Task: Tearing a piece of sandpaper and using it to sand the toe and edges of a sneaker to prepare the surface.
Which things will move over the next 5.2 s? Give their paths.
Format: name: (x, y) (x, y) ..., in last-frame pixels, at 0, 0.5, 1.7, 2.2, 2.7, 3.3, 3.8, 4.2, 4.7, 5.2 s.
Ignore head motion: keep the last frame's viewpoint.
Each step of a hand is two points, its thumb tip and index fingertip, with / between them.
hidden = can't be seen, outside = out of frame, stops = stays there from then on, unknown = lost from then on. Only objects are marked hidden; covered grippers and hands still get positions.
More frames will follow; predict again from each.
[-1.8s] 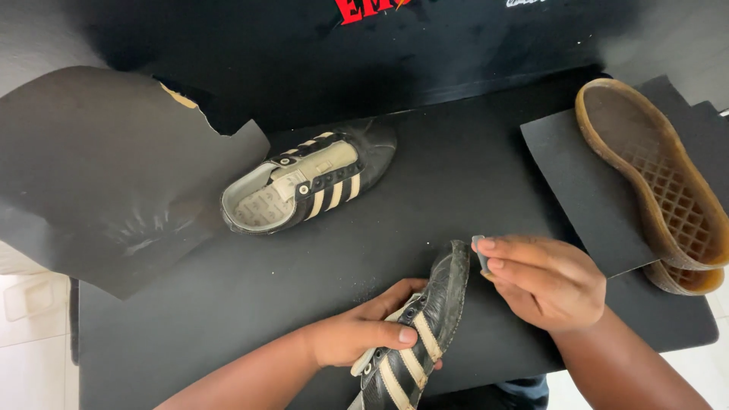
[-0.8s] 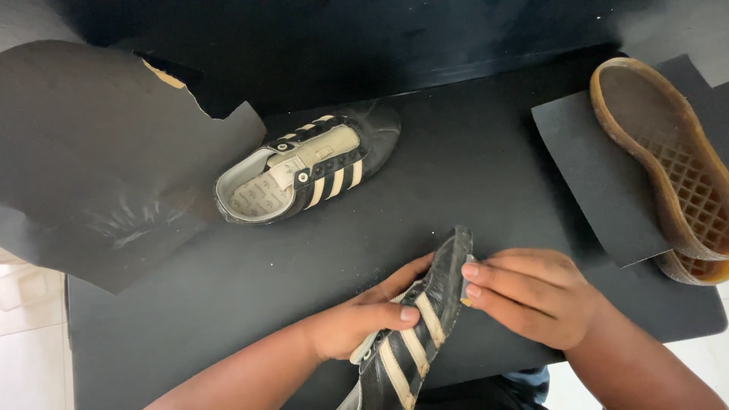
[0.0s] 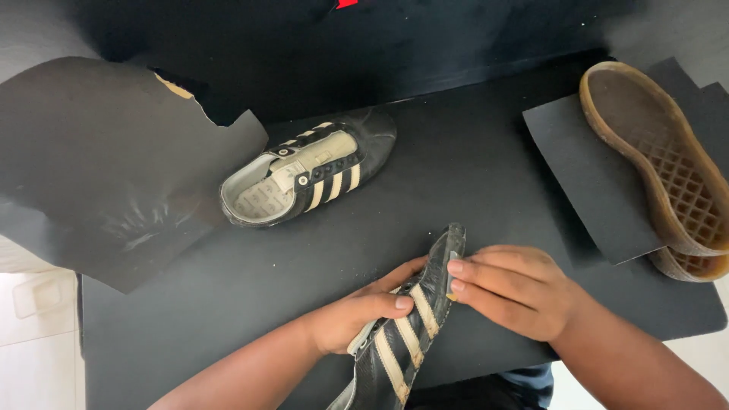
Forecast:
small folded sandpaper piece: (452, 277) (454, 256) (454, 259) (445, 280) (452, 256) (447, 278) (455, 252) (454, 258) (451, 258) (449, 270)
right hand: (455, 286)/(455, 283) (457, 268)/(459, 268) (460, 269)/(459, 268) (451, 294)/(448, 291) (456, 269)/(457, 266) (452, 290)/(451, 289) (462, 266)/(459, 262) (458, 272)/(457, 268) (460, 272)/(456, 268) (454, 282)/(453, 281)

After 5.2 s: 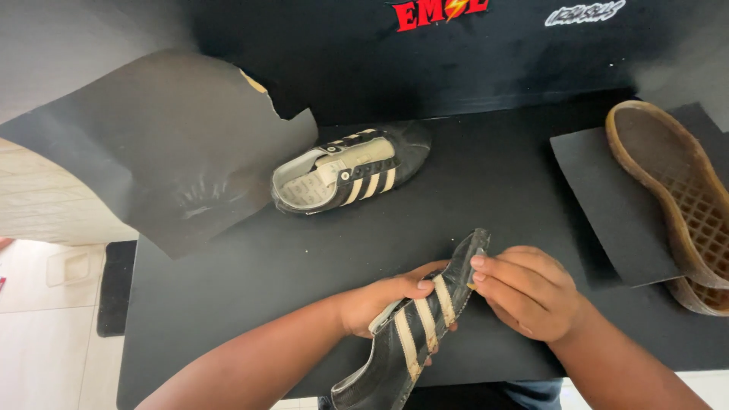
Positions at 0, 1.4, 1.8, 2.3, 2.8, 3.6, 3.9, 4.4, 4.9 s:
small folded sandpaper piece: (475, 269) (478, 268) (473, 273) (476, 266) (482, 253) (479, 279) (487, 264) (475, 291) (481, 271)
right hand: (479, 280)/(478, 278) (480, 282)/(481, 278) (475, 286)/(478, 284) (477, 281)/(478, 275) (486, 269)/(485, 263) (482, 297)/(479, 289) (494, 282)/(493, 274) (477, 303)/(478, 303) (484, 287)/(481, 279)

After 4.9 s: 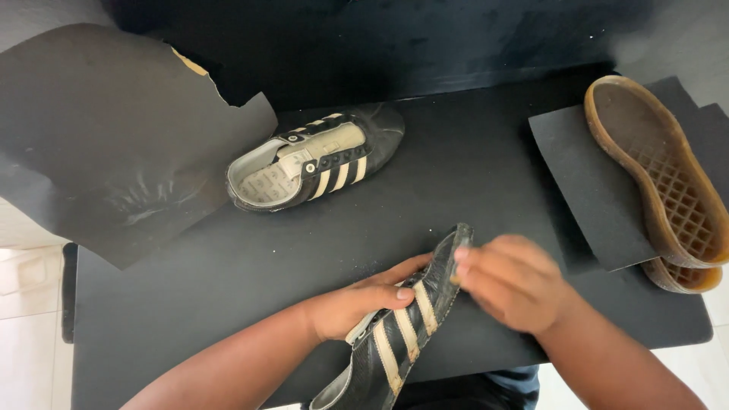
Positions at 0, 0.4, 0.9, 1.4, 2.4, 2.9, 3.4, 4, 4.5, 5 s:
small folded sandpaper piece: (458, 264) (463, 251) (456, 268) (457, 265) (456, 276) (466, 249) (461, 262) (469, 246) (460, 273) (462, 267)
left hand: (412, 292)/(444, 262) (412, 292)/(446, 261) (413, 295)/(445, 263) (414, 295)/(445, 264) (414, 295)/(447, 266) (414, 293)/(448, 265) (415, 296)/(446, 266) (418, 298)/(448, 262) (419, 307)/(444, 262) (421, 304)/(443, 262)
right hand: (461, 281)/(458, 273) (467, 264)/(468, 260) (456, 283)/(461, 280) (464, 280)/(462, 278) (461, 283)/(462, 287) (470, 264)/(469, 258) (464, 279)/(465, 273) (477, 259)/(472, 254) (468, 293)/(465, 285) (470, 287)/(467, 277)

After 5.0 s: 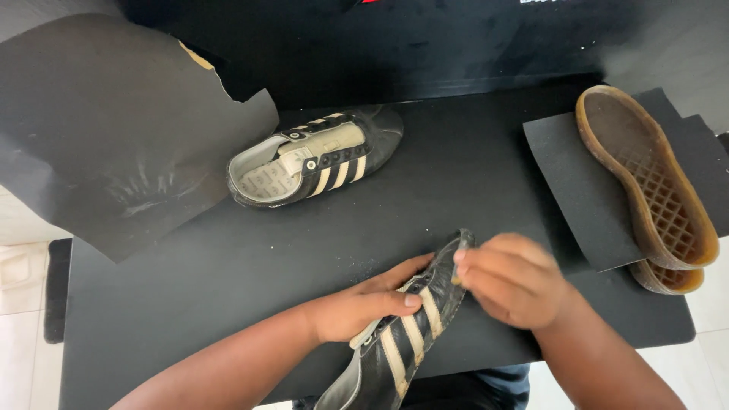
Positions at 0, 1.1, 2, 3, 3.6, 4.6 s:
black sneaker with cream stripes: (401, 333) (418, 329) (423, 326) stops
small folded sandpaper piece: (458, 263) (489, 230) (467, 255) stops
left hand: (419, 297)/(439, 260) (413, 288)/(432, 290) (417, 274)/(436, 285) stops
right hand: (466, 283)/(462, 273) (500, 223)/(491, 213) (474, 256)/(473, 255) (476, 264)/(472, 256) (464, 274)/(467, 264) (474, 269)/(471, 261)

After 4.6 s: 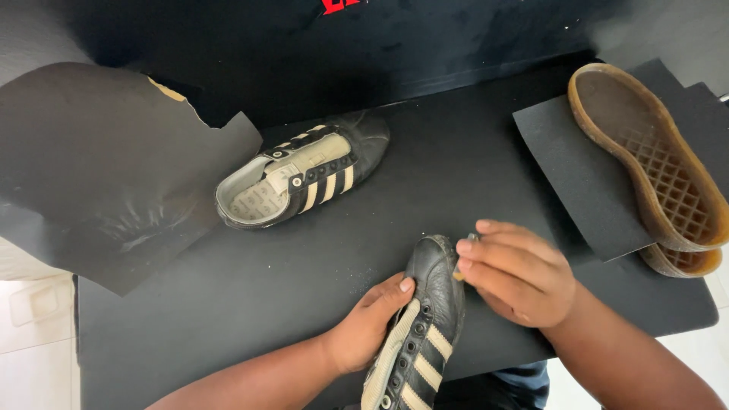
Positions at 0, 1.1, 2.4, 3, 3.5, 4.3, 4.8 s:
small folded sandpaper piece: (462, 259) (459, 280) (458, 289) (460, 280) stops
right hand: (465, 273)/(460, 265) (452, 293)/(456, 288) (455, 305)/(456, 301) (455, 290)/(457, 285) stops

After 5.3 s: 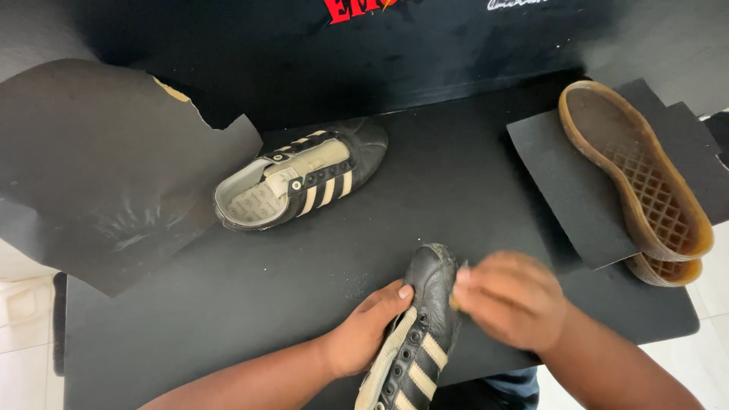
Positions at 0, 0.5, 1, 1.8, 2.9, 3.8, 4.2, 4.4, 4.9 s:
small folded sandpaper piece: (458, 285) (456, 278) (457, 287) (456, 285) (458, 266) (458, 272) (460, 268) (458, 289) (492, 238)
right hand: (454, 298)/(456, 289) (454, 290)/(451, 283) (453, 300)/(456, 295) (451, 294)/(455, 289) (461, 268)/(460, 266) (458, 278)/(459, 271) (465, 268)/(461, 266) (453, 296)/(457, 294) (510, 230)/(494, 231)

